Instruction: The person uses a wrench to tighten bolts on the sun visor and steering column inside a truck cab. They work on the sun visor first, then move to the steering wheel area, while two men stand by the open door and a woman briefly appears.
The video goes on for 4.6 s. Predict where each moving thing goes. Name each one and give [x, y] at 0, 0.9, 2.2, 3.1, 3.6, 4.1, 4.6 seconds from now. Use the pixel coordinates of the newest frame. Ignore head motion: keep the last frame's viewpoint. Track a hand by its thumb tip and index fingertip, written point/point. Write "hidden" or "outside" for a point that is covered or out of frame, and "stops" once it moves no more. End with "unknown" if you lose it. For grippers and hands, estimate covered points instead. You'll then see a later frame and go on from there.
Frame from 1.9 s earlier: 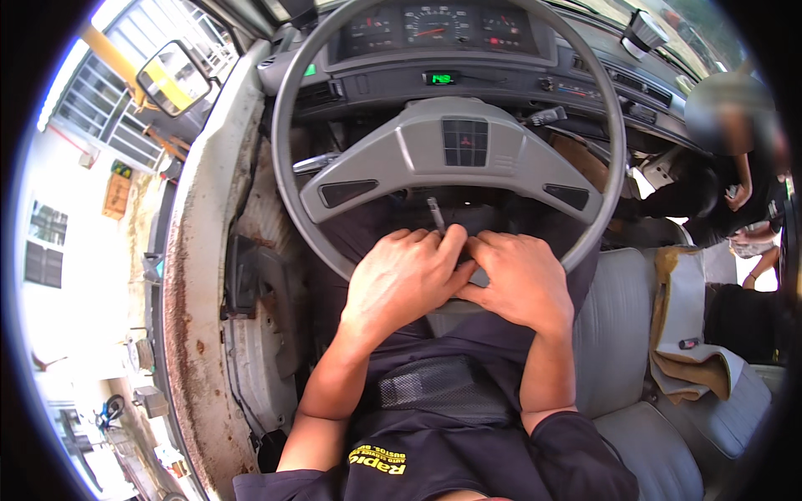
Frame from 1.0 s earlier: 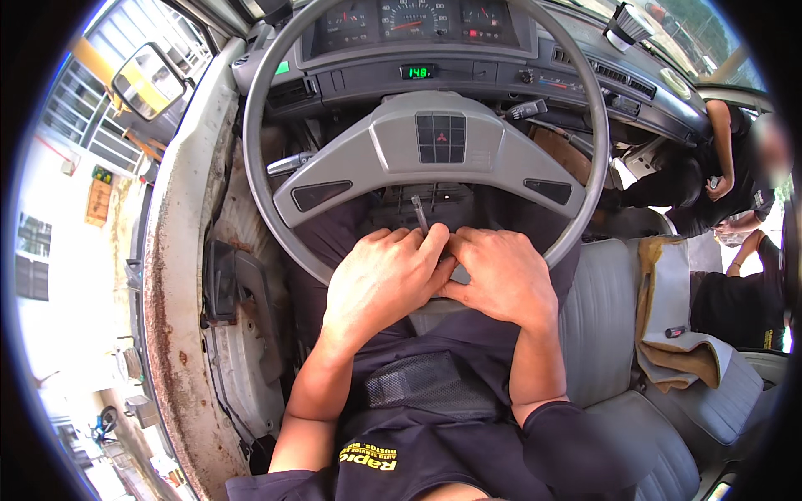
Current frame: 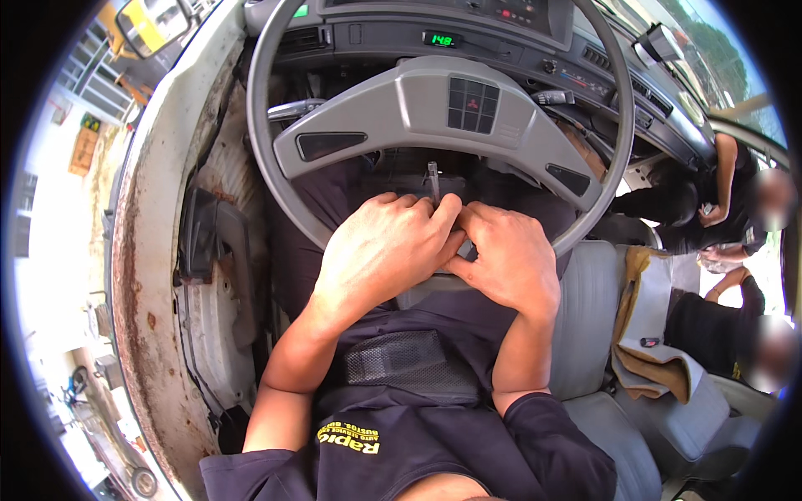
left hand: [450, 234]/[428, 221] [425, 227]/[440, 214] [421, 229]/[431, 217] [420, 229]/[428, 214] [426, 230]/[434, 213] stops
right hand: [441, 261]/[461, 235] [431, 255]/[454, 235] [432, 250]/[454, 228] stops

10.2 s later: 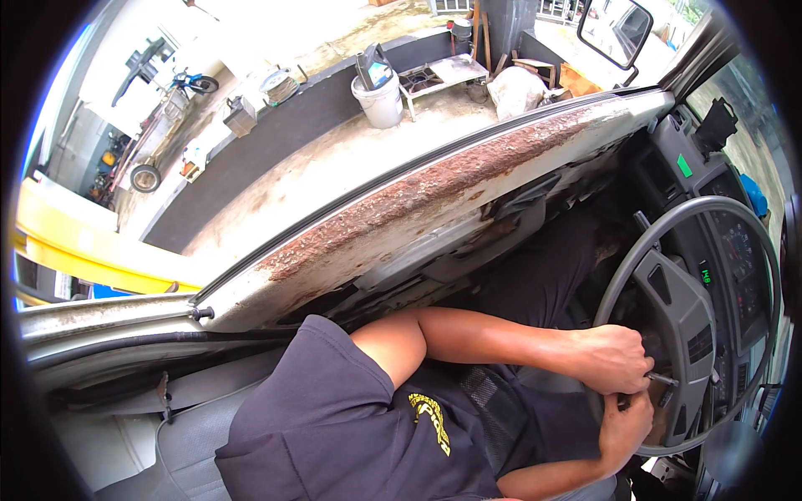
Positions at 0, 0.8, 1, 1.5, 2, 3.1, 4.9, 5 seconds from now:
thin grey cigarette-like stick: [663, 380] [665, 380] [665, 378] [667, 377] [665, 377] [662, 376] [634, 345] [634, 344]
left hand: [617, 385]/[623, 373] [622, 386]/[624, 373] [621, 386]/[624, 373] [621, 384]/[624, 371] [619, 385]/[623, 372] [617, 382]/[622, 370] [603, 363]/[616, 360] [603, 362]/[615, 359]
right hand: [609, 390]/[626, 388] [612, 389]/[627, 387] [614, 391]/[628, 386] [613, 390]/[627, 386] [614, 391]/[627, 386] [607, 387]/[625, 380] [592, 379]/[605, 382] [593, 377]/[605, 381]

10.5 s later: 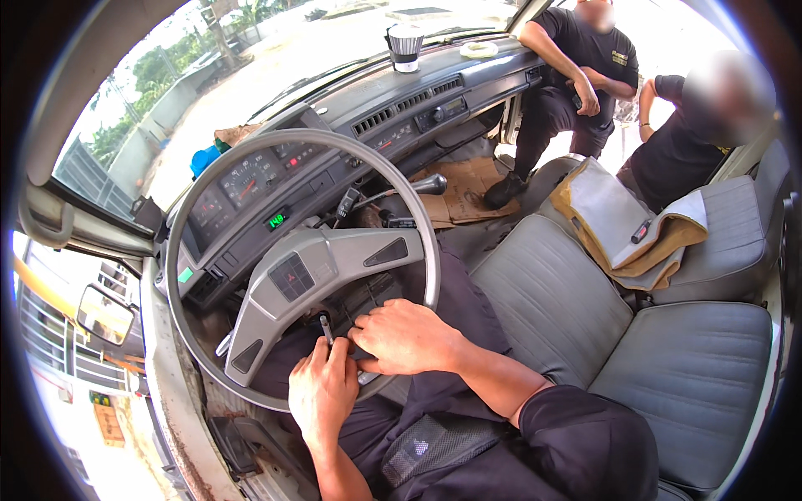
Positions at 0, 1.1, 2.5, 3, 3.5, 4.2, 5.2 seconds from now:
left hand: [347, 358]/[341, 353] [345, 358]/[340, 354] [345, 359]/[339, 354] [345, 359]/[340, 353] [345, 359]/[340, 355] [353, 368]/[347, 362] [362, 348]/[353, 346]
right hand: [363, 359]/[374, 340] [362, 360]/[373, 341] [364, 359]/[374, 342] [365, 359]/[374, 341] [364, 359]/[375, 342] [366, 366]/[374, 348] [381, 345]/[383, 338]

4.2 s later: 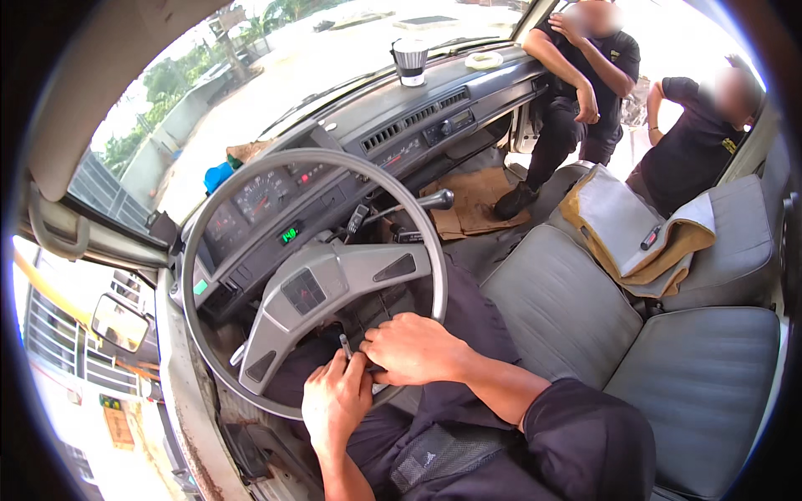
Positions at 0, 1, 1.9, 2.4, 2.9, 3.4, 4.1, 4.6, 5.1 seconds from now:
thin grey cigarette-like stick: [346, 347] [350, 326] [367, 316] [379, 297] [382, 277] [379, 270] [378, 281] [377, 309] [367, 326]
left hand: [363, 372]/[358, 366] [372, 353]/[364, 351] [381, 356]/[372, 346] [397, 342]/[382, 331] [401, 318]/[391, 321] [401, 312]/[395, 314] [399, 320]/[387, 320] [389, 351]/[375, 338] [377, 358]/[368, 347]
right hand: [376, 371]/[384, 352] [391, 350]/[393, 343] [404, 349]/[398, 335] [404, 340]/[392, 324] [405, 324]/[402, 294] [407, 321]/[401, 304] [404, 315]/[390, 295] [404, 345]/[386, 329] [399, 352]/[379, 335]

